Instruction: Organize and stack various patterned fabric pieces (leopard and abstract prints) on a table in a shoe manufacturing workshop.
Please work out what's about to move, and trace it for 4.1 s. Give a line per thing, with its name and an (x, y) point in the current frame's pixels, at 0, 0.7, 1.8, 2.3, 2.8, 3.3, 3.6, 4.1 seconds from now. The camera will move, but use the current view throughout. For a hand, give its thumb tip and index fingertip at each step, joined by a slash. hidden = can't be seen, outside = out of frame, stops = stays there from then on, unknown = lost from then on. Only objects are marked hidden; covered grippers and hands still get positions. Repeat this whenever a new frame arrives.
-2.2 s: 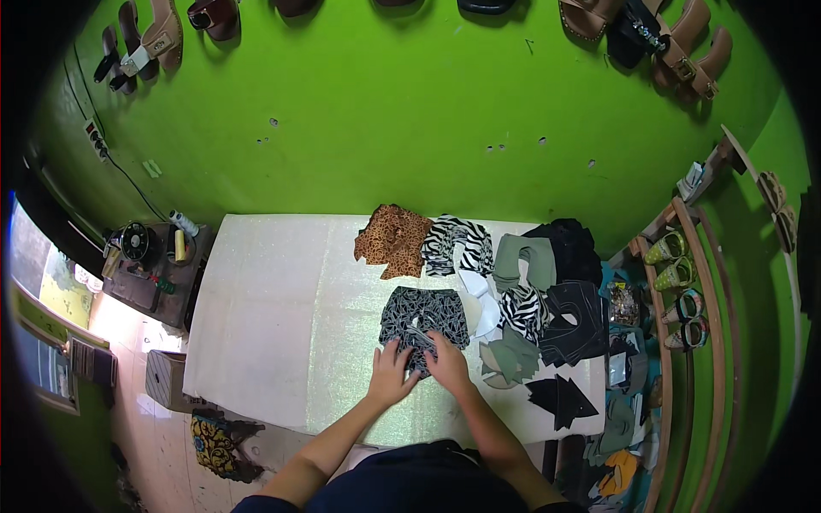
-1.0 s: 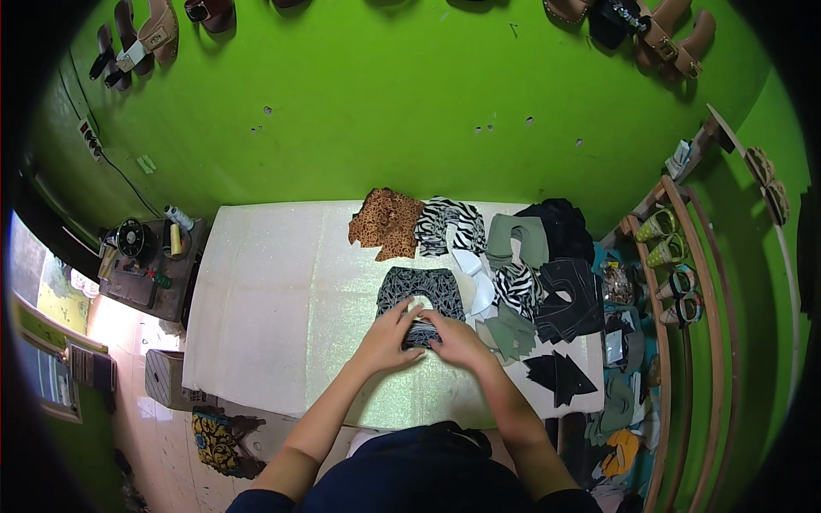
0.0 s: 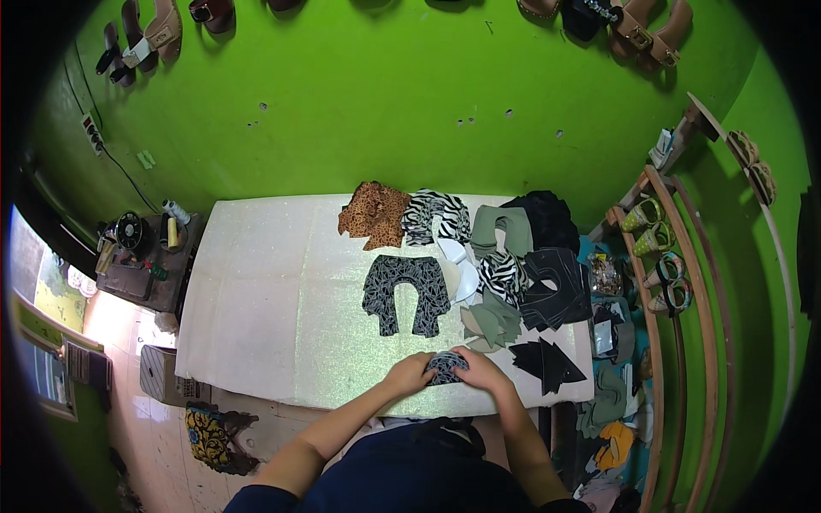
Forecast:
U-shaped black patterned fabric piece: (407, 272) (407, 272) (399, 275) (395, 285) (396, 297) (344, 336) (332, 348) (334, 346)
left hand: (436, 372)/(435, 355) (383, 302)/(368, 288) (379, 305)/(373, 299) (374, 309)/(368, 298) (370, 307)/(371, 301) (313, 338)/(312, 334) (313, 349)/(309, 347) (329, 373)/(326, 348)
right hand: (453, 370)/(452, 353) (431, 303)/(443, 285) (433, 298)/(444, 287) (416, 290)/(416, 278) (420, 298)/(418, 290) (372, 327)/(373, 321) (364, 345)/(366, 336) (354, 364)/(358, 347)

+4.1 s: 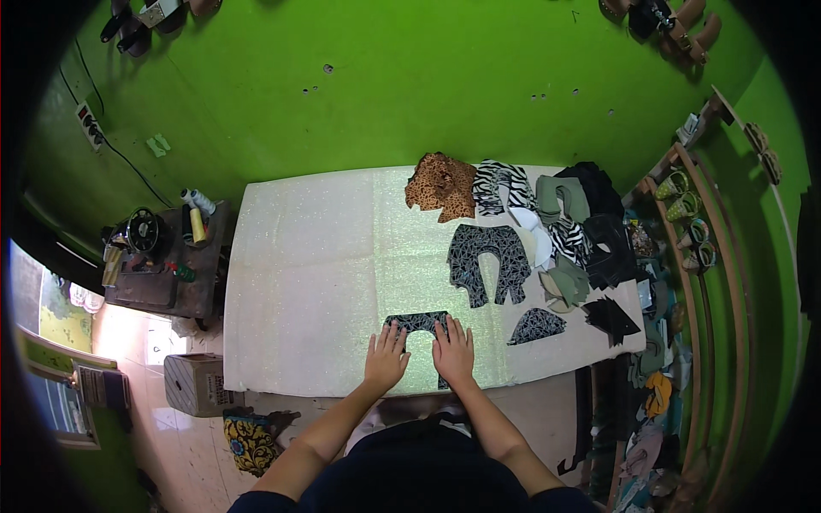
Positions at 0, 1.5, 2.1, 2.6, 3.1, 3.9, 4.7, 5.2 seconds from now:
half-moon black patterned fabric piece: hidden (519, 322) (526, 314) (508, 322) (441, 312) (417, 314) (421, 321) (421, 326)
left hand: (409, 355)/(403, 329) (519, 338)/(511, 308) (517, 329)/(515, 314) (498, 323)/(493, 317) (419, 326)/(415, 319) (392, 328)/(391, 322) (394, 336)/(393, 330) (395, 340)/(392, 335)
right hand: (436, 341)/(439, 323) (528, 317)/(528, 311) (534, 321)/(535, 310) (520, 321)/(520, 313) (463, 318)/(463, 309) (442, 319)/(446, 313) (444, 329)/(447, 320) (445, 332)/(448, 325)

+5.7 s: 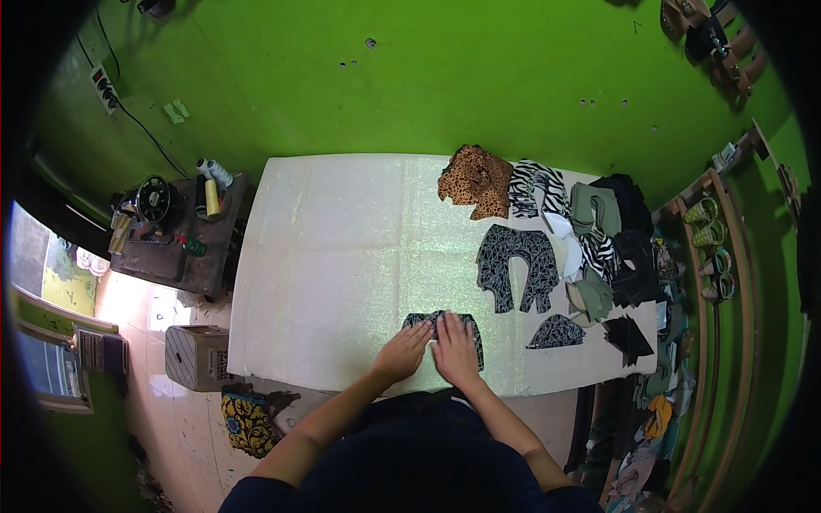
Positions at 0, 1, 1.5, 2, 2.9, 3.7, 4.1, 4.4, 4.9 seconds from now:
U-shaped black patterned fabric piece: (444, 326) (446, 330) (449, 333) (437, 323) (332, 314) (299, 207) (302, 182) (299, 177) (296, 170)
half-moon black patterned fabric piece: (440, 321) (442, 322) (446, 327) (433, 310) (327, 303) (298, 200) (301, 177) (298, 172) (295, 165)
left hand: (423, 351)/(429, 331) (424, 334)/(418, 311) (423, 335)/(419, 325) (406, 326)/(390, 311) (307, 325)/(299, 316) (280, 215)/(275, 208) (287, 193)/(282, 186) (286, 189)/(281, 183) (281, 183)/(278, 174)
right hand: (435, 343)/(442, 320) (462, 338)/(479, 313) (463, 338)/(474, 322) (462, 322)/(466, 310) (372, 307)/(372, 300) (328, 213)/(334, 208) (331, 189)/(335, 181) (328, 184)/(329, 177) (325, 184)/(326, 170)

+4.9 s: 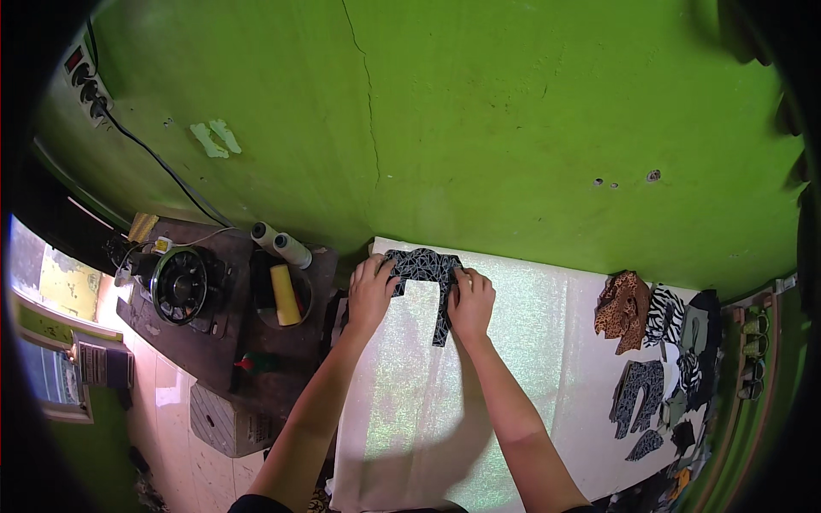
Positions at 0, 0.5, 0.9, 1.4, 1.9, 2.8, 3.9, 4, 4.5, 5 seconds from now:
U-shaped black patterned fabric piece: hidden hidden hidden hidden (646, 378) (646, 378) (641, 404) (626, 417) (590, 456) (597, 458)
left hand: (394, 277)/(389, 262) (399, 280)/(398, 269) (414, 297)/(406, 272) (439, 358)/(434, 334) (527, 438)/(531, 428) (613, 397)/(611, 378) (610, 413)/(604, 402) (592, 430)/(589, 423) (559, 456)/(556, 443) (550, 456)/(553, 444)

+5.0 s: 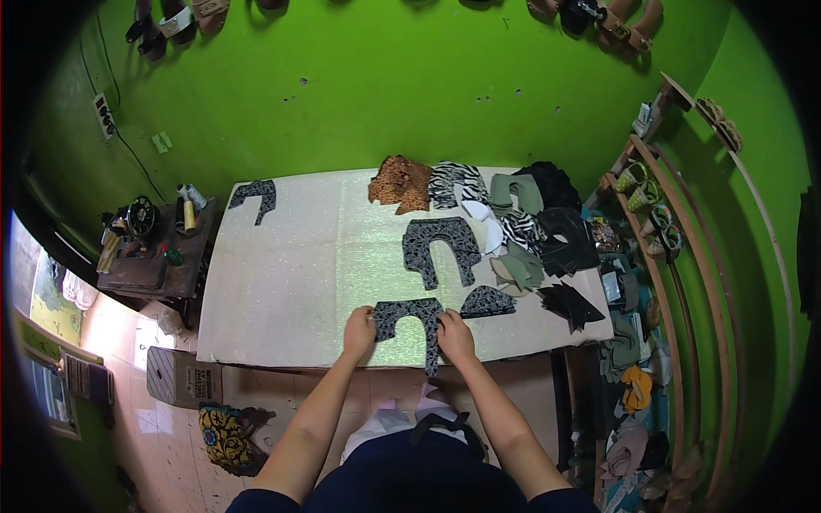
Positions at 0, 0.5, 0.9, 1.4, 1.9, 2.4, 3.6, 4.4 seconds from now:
half-moon black patterned fabric piece: hidden (474, 302) (474, 302) (478, 300) (480, 297) (465, 301) (409, 310) (410, 312)
left hand: (370, 321)/(370, 309) (452, 328)/(453, 311) (458, 324)/(456, 309) (466, 314)/(470, 298) (459, 313)/(467, 295) (446, 319)/(450, 304) (385, 324)/(385, 319) (386, 326)/(386, 321)
right hand: (442, 325)/(441, 316) (486, 310)/(484, 300) (483, 312)/(480, 305) (485, 305)/(484, 299) (504, 304)/(499, 287) (485, 303)/(479, 291) (434, 321)/(429, 312) (435, 326)/(430, 314)

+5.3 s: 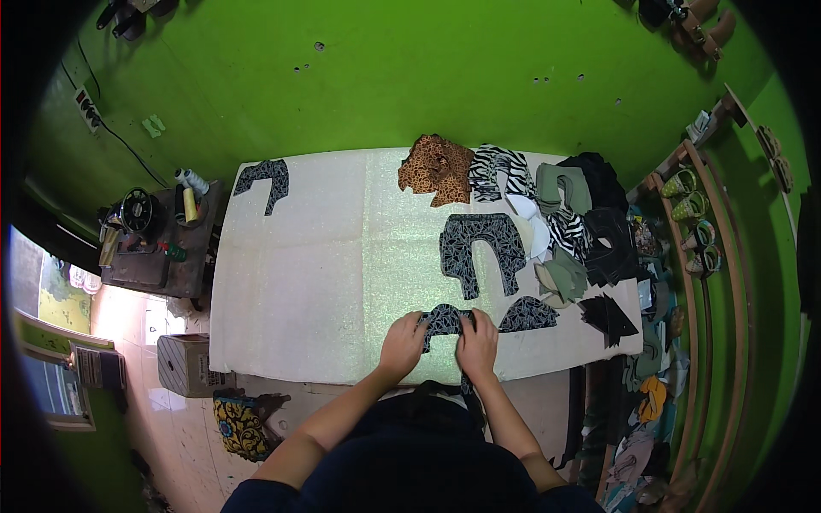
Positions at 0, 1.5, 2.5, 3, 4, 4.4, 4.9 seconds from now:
U-shaped black patterned fabric piece: (445, 327) (443, 332) (351, 354) (277, 266) (270, 201) stops
half-moon black patterned fabric piece: (444, 318) (445, 321) (348, 338) (276, 255) (269, 194) stops
left hand: (423, 335)/(425, 323) (417, 337)/(414, 331) (324, 364)/(324, 357) (253, 278)/(254, 274) (251, 210)/(248, 201) (251, 210)/(247, 201) (265, 215)/(263, 198)
right hand: (465, 333)/(465, 315) (462, 335)/(468, 324) (378, 349)/(377, 345) (303, 264)/(306, 258) (294, 203)/(294, 197) (293, 205)/(293, 199) (272, 215)/(282, 198)

